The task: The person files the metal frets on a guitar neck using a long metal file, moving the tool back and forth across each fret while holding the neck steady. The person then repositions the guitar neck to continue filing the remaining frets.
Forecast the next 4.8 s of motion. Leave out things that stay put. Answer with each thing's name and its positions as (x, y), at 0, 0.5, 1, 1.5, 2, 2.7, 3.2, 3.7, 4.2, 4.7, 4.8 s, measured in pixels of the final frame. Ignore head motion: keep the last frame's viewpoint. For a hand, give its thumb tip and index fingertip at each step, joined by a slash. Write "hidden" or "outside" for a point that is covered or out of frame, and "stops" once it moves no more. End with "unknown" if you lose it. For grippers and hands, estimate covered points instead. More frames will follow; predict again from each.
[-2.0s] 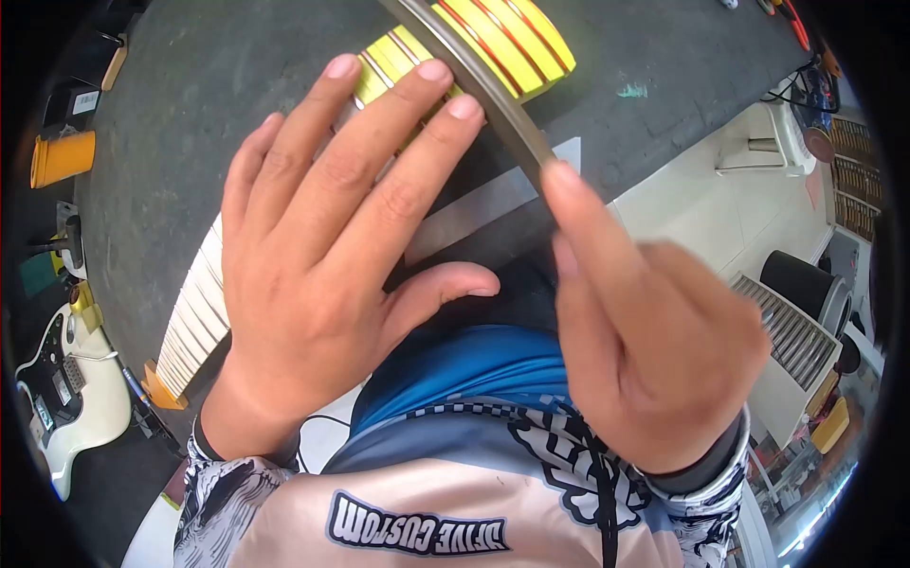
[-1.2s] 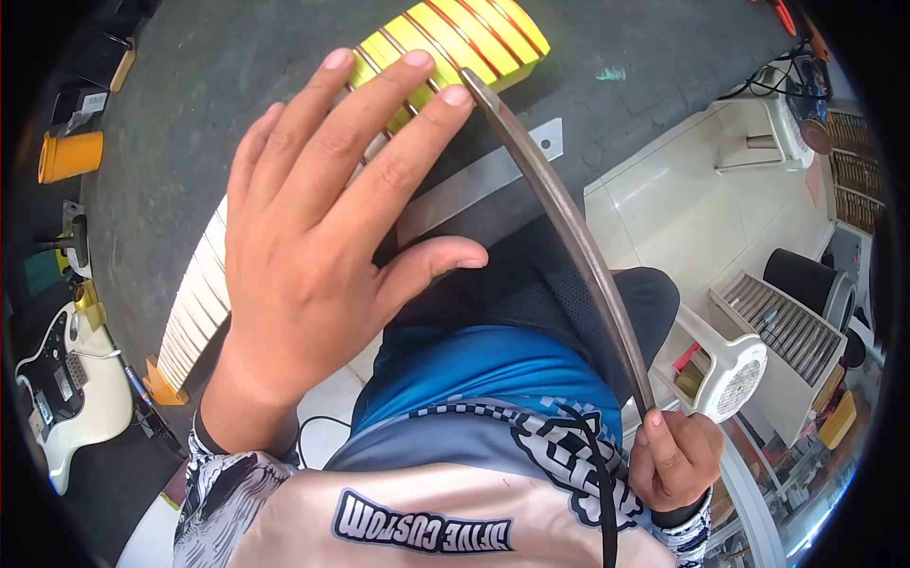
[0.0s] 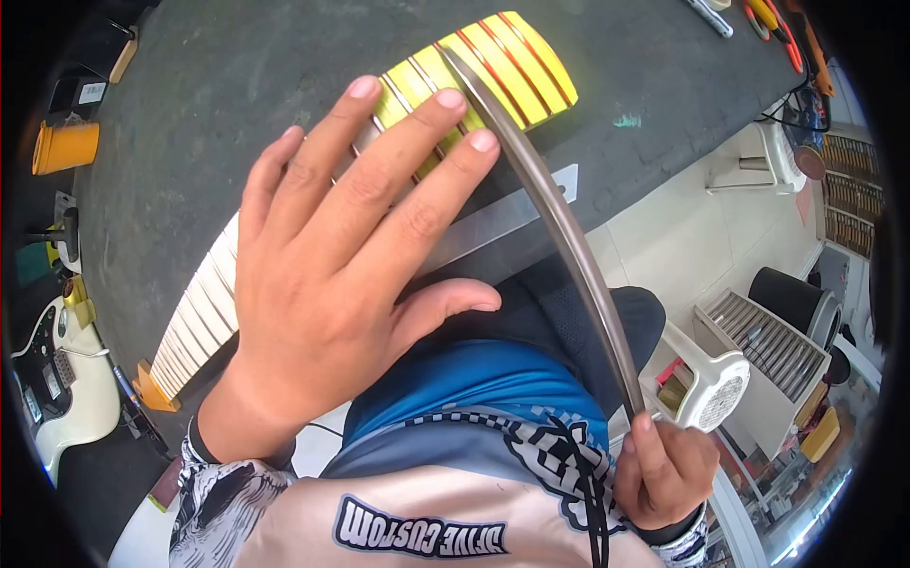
long metal file: (572, 239) (513, 149) (571, 256) (527, 170) (577, 276) (601, 278) (583, 278) (561, 230) (515, 134) (580, 288) (580, 287)
left hand: (483, 299)/(465, 143) (485, 295)/(456, 126) (483, 297)/(454, 124) unknown
right hand: (643, 442)/(640, 411) (605, 336)/(586, 256) (640, 457)/(640, 428) (617, 389)/(608, 314) (639, 472)/(639, 440) (644, 466)/(648, 442) (629, 460)/(639, 433) (621, 439)/(631, 397) (602, 285)/(569, 207) (628, 467)/(635, 443) (642, 464)/(639, 439)

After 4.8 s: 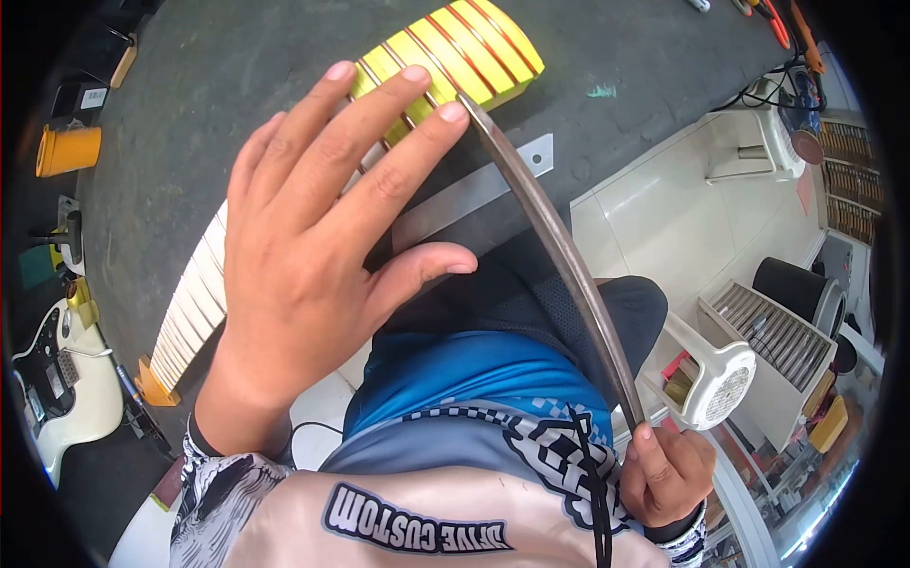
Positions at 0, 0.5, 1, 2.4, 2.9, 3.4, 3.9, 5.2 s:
long metal file: (572, 267) (512, 149) (533, 178) (564, 243) (550, 223) (532, 187) (521, 176) (571, 258)
left hand: (459, 262)/(439, 117) (461, 267)/(433, 117) (461, 267)/(436, 120) (458, 269)/(431, 112) (455, 262)/(424, 103) (460, 266)/(426, 102) (458, 269)/(425, 102) (459, 265)/(443, 111)
right hand: (645, 451)/(639, 421) (611, 330)/(588, 261) (615, 389)/(614, 332) (631, 437)/(637, 399) (643, 444)/(638, 407) (619, 408)/(622, 354) (626, 403)/(621, 343) (648, 440)/(643, 409)

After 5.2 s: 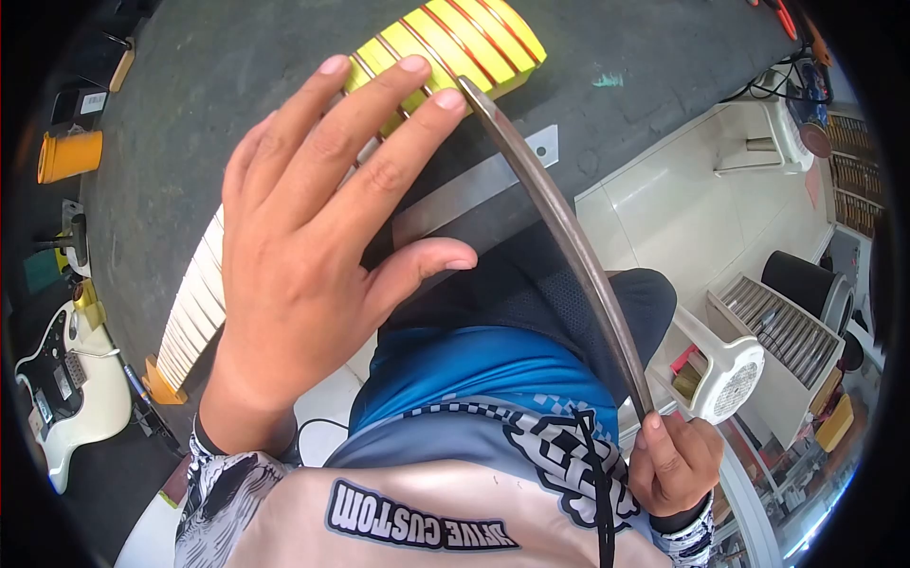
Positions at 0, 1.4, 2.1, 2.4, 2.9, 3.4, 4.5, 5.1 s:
long metal file: (577, 253) (559, 259) (497, 149) (482, 101) (596, 233) (557, 246) (489, 135) (529, 213)
left hand: (459, 263)/(439, 104) (456, 260)/(431, 106) (461, 268)/(415, 93) (460, 270)/(411, 98) (455, 260)/(430, 108) unknown
right hand: (655, 440)/(649, 409) (635, 451)/(640, 422) (605, 353)/(591, 277) (580, 247)/(554, 153) (647, 451)/(653, 417) (628, 456)/(631, 424) (597, 324)/(572, 241) (626, 432)/(619, 388)

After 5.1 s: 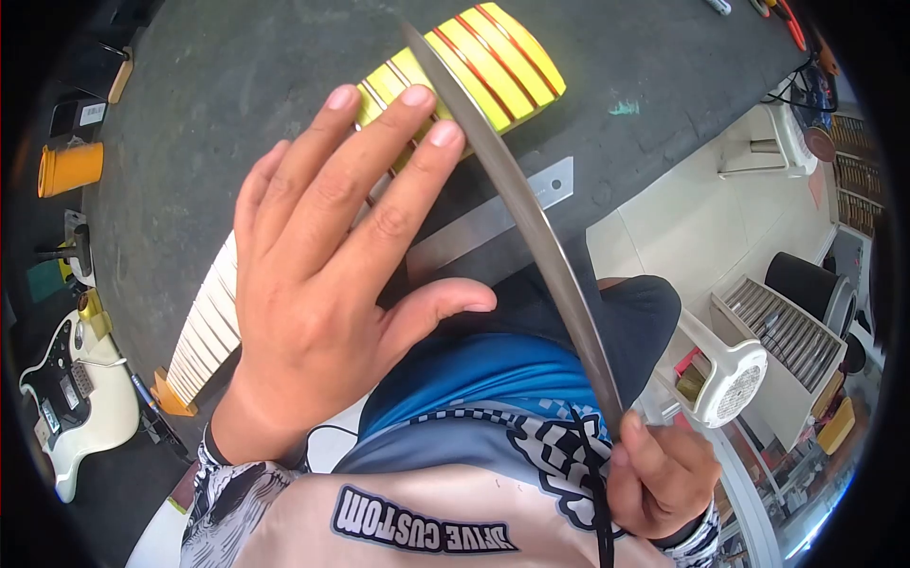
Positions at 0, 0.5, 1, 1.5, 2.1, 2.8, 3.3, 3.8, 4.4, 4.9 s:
long metal file: (540, 239) (593, 178) (586, 272) (557, 260) (520, 189) (501, 168) (622, 242) (669, 246) (670, 253) (661, 190)
taped guitar neck: (333, 165) (331, 174) (329, 183) (331, 180) (333, 174) (332, 177) (328, 181) (303, 206) (318, 201) (327, 217)
right hand: (629, 449)/(623, 412) (644, 364)/(645, 291) (633, 470)/(638, 440) (629, 462)/(629, 434) (609, 347)/(587, 287) (585, 288)/(548, 207) (670, 447)/(677, 407) (660, 457)/(666, 422) (639, 469)/(645, 437) (627, 453)/(631, 414)

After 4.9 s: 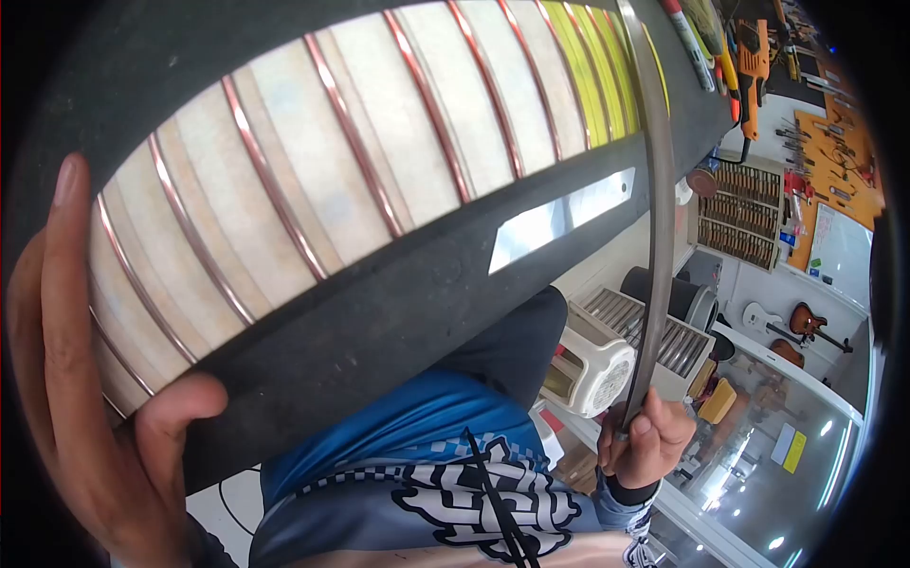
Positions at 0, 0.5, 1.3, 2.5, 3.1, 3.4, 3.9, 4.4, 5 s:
long metal file: (661, 206) (659, 157) (635, 131) (555, 288) (558, 197) (615, 113) (567, 283) (555, 285) (540, 267)
taped guitar neck: (324, 153) (323, 156) (366, 129) (474, 76) (477, 68) (484, 70) (502, 67) (504, 71) (483, 69)
left hand: (190, 372)/(87, 214) (210, 397)/(86, 177) (237, 374)/(89, 164) (562, 294)/(583, 114) (571, 308)/(579, 106) (568, 312)/(585, 102) (562, 305)/(585, 114) (554, 301)/(584, 112) (564, 306)/(580, 115)
right hand: (640, 421)/(647, 385) (670, 286)/(665, 221) (669, 280)/(672, 204) (627, 451)/(637, 420) (640, 396)/(660, 342) (669, 274)/(671, 202) (640, 439)/(651, 411) (629, 439)/(640, 412) (629, 438)/(644, 405)

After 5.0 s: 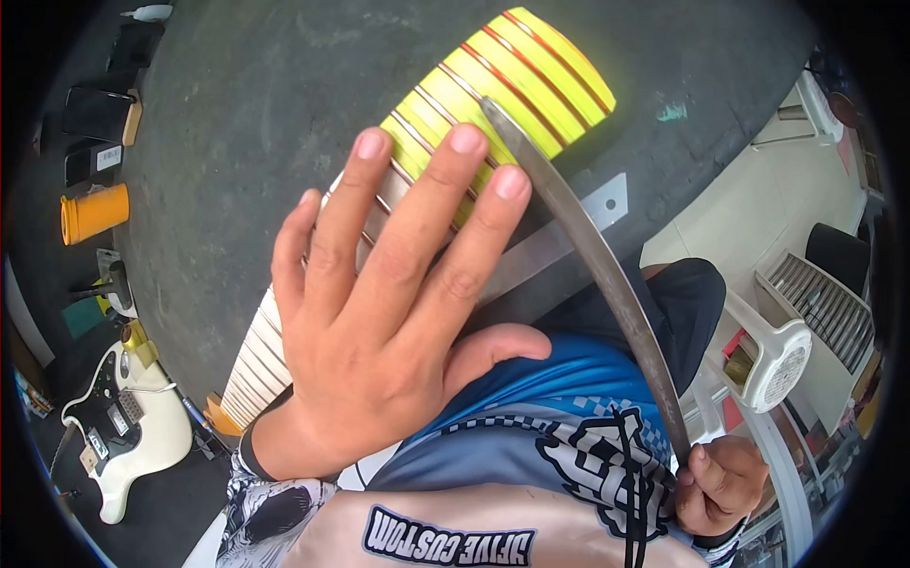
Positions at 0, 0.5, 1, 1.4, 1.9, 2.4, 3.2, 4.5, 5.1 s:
long metal file: (611, 277) (513, 143) (625, 294) (517, 152) (618, 263) (597, 249) (623, 278) (576, 212) (555, 184)
right hand: (689, 473)/(692, 445) (660, 342)/(637, 241) (694, 473)/(701, 449) (658, 344)/(640, 264) (701, 465)/(708, 438) (698, 454)/(697, 430) (704, 476)/(702, 453) (696, 432)/(695, 395) (690, 414)/(682, 356)

